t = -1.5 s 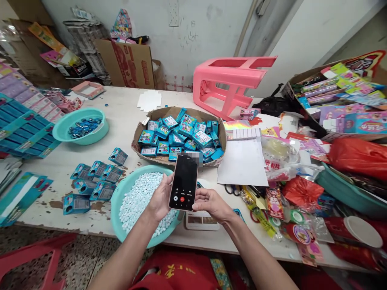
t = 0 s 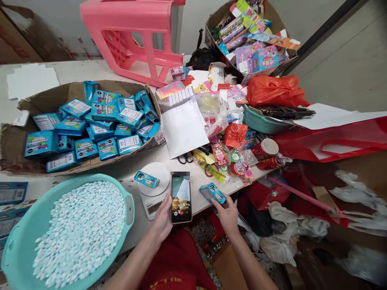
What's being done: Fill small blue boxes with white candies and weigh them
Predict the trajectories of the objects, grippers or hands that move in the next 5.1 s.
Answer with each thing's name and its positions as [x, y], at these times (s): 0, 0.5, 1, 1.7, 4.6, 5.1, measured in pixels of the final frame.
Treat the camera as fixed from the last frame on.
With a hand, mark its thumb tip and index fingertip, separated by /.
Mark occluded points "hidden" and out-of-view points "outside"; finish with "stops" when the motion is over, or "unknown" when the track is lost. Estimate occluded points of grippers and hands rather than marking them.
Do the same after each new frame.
black smartphone: [181, 197] [193, 188] [193, 187] [191, 188] [187, 171] [187, 170]
small blue candy box: [213, 193] [224, 196] [220, 194] [214, 188] stops
left hand: [174, 196]/[174, 187] [191, 185]/[191, 181] [188, 182]/[192, 180] [183, 182]/[190, 180] [186, 165]/[188, 168] [188, 167]/[188, 167]
right hand: [214, 199]/[218, 191] [226, 199]/[229, 193] [223, 197]/[224, 190] [235, 225]/[238, 217] unknown

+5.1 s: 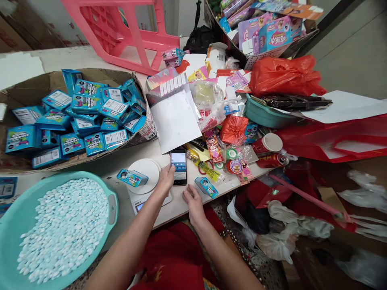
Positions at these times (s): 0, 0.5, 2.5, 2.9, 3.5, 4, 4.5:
handful of white candies: hidden hidden hidden hidden hidden [41, 219] [31, 229]
left hand: [176, 166]/[177, 166] [140, 208]/[145, 203] [73, 201]/[81, 196] [81, 194]/[83, 192] [86, 191]/[86, 190] [39, 206]/[46, 208] [26, 218]/[30, 213]
right hand: [185, 192]/[187, 186] [215, 210]/[218, 209] [175, 234]/[182, 231] [187, 240]/[193, 238] [205, 216]/[220, 211] [172, 233]/[177, 221] [166, 232]/[168, 226]

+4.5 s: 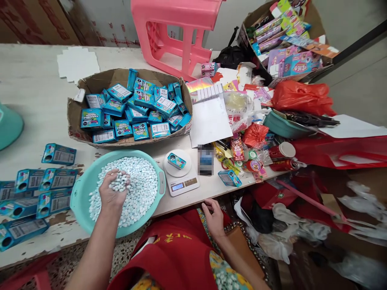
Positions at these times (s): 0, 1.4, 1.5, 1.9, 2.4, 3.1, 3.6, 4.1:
small blue candy box: [177, 161] [177, 161] [177, 161] [170, 161] [145, 172] [148, 173] [62, 159] [72, 165]
handful of white candies: [120, 182] [124, 180] [123, 179] [127, 178] hidden hidden hidden hidden
left hand: [118, 173]/[118, 171] [132, 175]/[131, 175] [132, 176]/[131, 175] [123, 168]/[133, 166] [115, 174]/[120, 170] [119, 192]/[111, 175] [67, 166]/[47, 167] [117, 167]/[114, 163]
right hand: [205, 204]/[204, 201] [196, 192]/[197, 187] [189, 185]/[194, 175] [166, 169]/[168, 158] [138, 181]/[134, 172] [135, 185]/[137, 172] [219, 179]/[236, 169] [231, 179]/[238, 174]

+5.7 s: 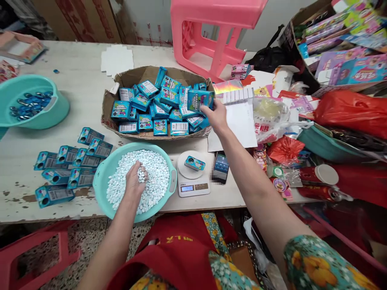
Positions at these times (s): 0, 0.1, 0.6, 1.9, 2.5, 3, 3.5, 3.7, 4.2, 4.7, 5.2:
small blue candy box: [195, 164] [195, 164] [195, 164] [157, 176] [192, 164] stops
small blue candy box: [200, 101] [214, 113] [249, 190] stops
handful of white candies: [141, 174] [141, 174] [138, 165] [131, 173] hidden hidden hidden hidden hidden hidden hidden
left hand: [141, 161]/[141, 165] [141, 160]/[141, 163] [134, 154]/[136, 159] [122, 153]/[129, 166] [141, 161]/[140, 162] [173, 135]/[171, 133] [176, 149]/[174, 146] [176, 151]/[175, 148] [177, 156]/[180, 150] [187, 166]/[190, 149] [191, 166]/[196, 149]
right hand: [203, 107]/[205, 106] [217, 121]/[219, 117] [251, 194]/[257, 191] [152, 182]/[156, 173] [190, 167]/[196, 160] [199, 176]/[209, 165] [212, 202]/[214, 196] [212, 203]/[213, 198] [211, 207]/[212, 204] [214, 206]/[214, 203] [216, 202]/[216, 201]

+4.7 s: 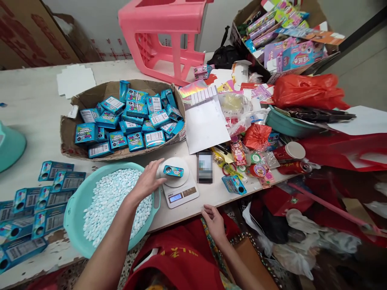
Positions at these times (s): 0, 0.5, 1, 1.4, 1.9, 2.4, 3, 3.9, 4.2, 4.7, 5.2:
left hand: [165, 178]/[165, 160] [171, 176]/[173, 157] [167, 175]/[170, 156] [165, 175]/[167, 156] [161, 176]/[163, 158] [163, 178]/[164, 159] [166, 177]/[167, 158] [171, 176]/[172, 158] [169, 177]/[170, 158] [144, 183]/[143, 178] [136, 200]/[135, 200]
right hand: [203, 210]/[204, 207] [205, 206]/[205, 204] [208, 206]/[208, 204] [204, 207]/[205, 204] [204, 212]/[205, 210] [206, 217]/[207, 214] [212, 214]/[212, 212] [216, 217]/[217, 215] [215, 220]/[215, 218] [210, 231]/[212, 230] [209, 239]/[211, 236]

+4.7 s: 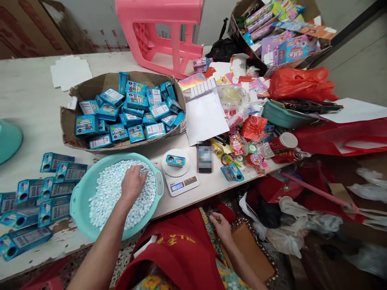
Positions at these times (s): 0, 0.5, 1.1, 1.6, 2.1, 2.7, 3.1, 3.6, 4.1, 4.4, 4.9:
small blue candy box: [175, 160] [175, 160] [175, 160] [178, 158] [171, 183] [151, 182] [171, 169] [175, 162] stops
left hand: [147, 171]/[146, 168] [140, 188]/[139, 188] [130, 187]/[129, 186] [182, 163]/[179, 155] [136, 170]/[154, 165] [124, 174]/[125, 173] [134, 180]/[131, 177] [148, 183]/[141, 177] [146, 182]/[141, 180] [145, 179]/[143, 180] [117, 178]/[121, 183]
right hand: [211, 216]/[212, 215] [210, 223]/[211, 221] [214, 202]/[213, 201] [217, 196]/[214, 193] [174, 189]/[174, 178] [154, 189]/[155, 179] [175, 176]/[178, 167] [178, 167]/[179, 159] [204, 195]/[202, 188] [213, 195]/[211, 192] [212, 197]/[212, 195]

